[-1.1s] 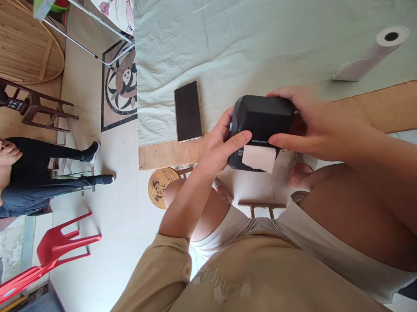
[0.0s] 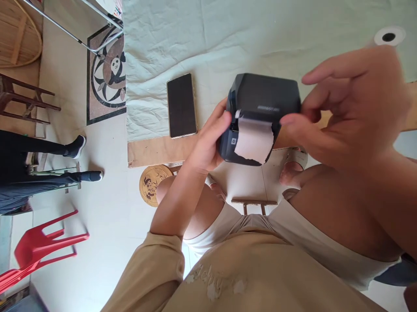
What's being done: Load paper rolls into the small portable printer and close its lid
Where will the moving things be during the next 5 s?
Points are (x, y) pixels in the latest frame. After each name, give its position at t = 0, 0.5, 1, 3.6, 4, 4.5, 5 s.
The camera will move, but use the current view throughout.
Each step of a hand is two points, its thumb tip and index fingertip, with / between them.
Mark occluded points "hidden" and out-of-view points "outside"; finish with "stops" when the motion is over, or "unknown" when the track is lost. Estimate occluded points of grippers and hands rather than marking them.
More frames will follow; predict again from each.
thin paper roll with wide core: (255, 139) (258, 124) (258, 125) hidden hidden (311, 86) (311, 86)
thick paper roll with narrow core: (387, 39) (387, 39) (387, 39) (319, 81) (265, 102) (251, 128) (254, 132)
left hand: (218, 97)/(247, 104) (238, 115)/(244, 102) (239, 108)/(246, 107) (239, 103)/(240, 105) (239, 105)/(240, 105) (242, 113)/(237, 103) (234, 148)/(234, 92)
right hand: (269, 122)/(277, 84) (264, 111)/(263, 99) (259, 130)/(259, 111) (297, 108)/(312, 39) (270, 105)/(259, 107) (251, 145)/(249, 154) (322, 61)/outside

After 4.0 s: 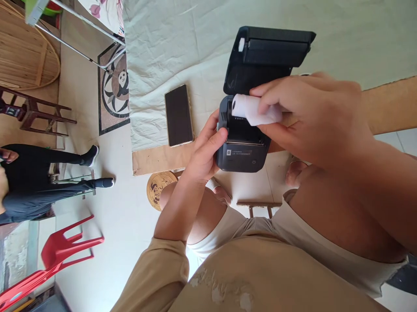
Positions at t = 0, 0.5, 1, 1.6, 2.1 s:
thick paper roll with narrow core: (256, 109) (242, 136) (246, 139) hidden hidden
left hand: (227, 116)/(232, 113) (230, 124)/(230, 111) (227, 156)/(228, 99) (228, 150)/(227, 101) (223, 154)/(226, 99)
right hand: (262, 111)/(251, 113) (244, 152)/(244, 160) (299, 73)/outside (263, 128)/(259, 120) (262, 128)/(251, 128)

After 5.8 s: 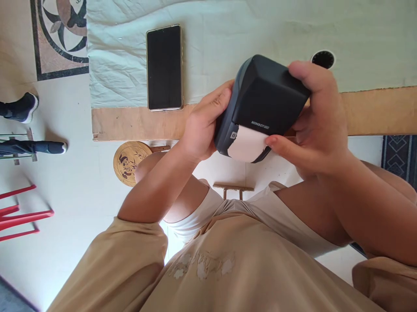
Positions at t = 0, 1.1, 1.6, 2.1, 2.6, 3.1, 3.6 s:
black portable printer: (259, 108) (259, 99) (260, 95) (243, 79) (246, 85) (251, 90) (247, 95)
thin paper roll with wide core: (322, 62) (322, 62) (322, 62) (322, 62) (301, 74) (323, 71) (273, 73)
thick paper roll with narrow core: hidden (269, 115) (319, 81) (365, 49) (375, 39) stops
left hand: (217, 80)/(242, 79) (259, 87)/(264, 79) (252, 74)/(251, 85) (224, 45)/(236, 68) (238, 58)/(240, 77) (234, 65)/(241, 77) (240, 68)/(241, 78)
right hand: (260, 142)/(272, 72) (265, 115)/(272, 104) unknown

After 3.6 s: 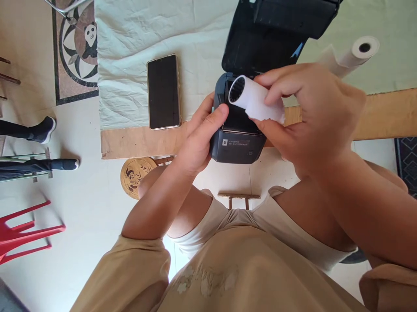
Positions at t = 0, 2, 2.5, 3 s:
thin paper roll with wide core: (256, 100) hidden hidden (249, 121)
left hand: (230, 91)/(233, 97) (212, 86)/(234, 92) unknown
right hand: (256, 114)/(250, 105) (245, 132)/(250, 85) unknown

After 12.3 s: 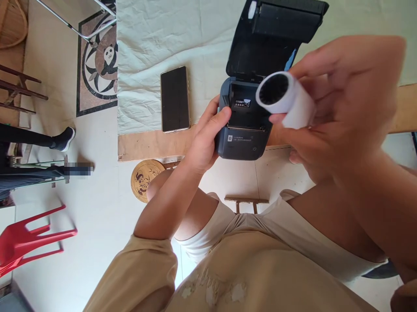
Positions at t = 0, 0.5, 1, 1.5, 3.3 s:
black portable printer: (246, 109) (247, 111) (248, 112) (249, 117) (244, 109)
thin paper roll with wide core: (285, 100) (250, 113) (251, 125) hidden (246, 117)
left hand: (228, 97)/(234, 102) (231, 96)/(234, 103) (250, 127)/(229, 85) (252, 115)/(232, 91) (212, 95)/(232, 110)
right hand: (258, 122)/(270, 83) (267, 114)/(255, 118) unknown

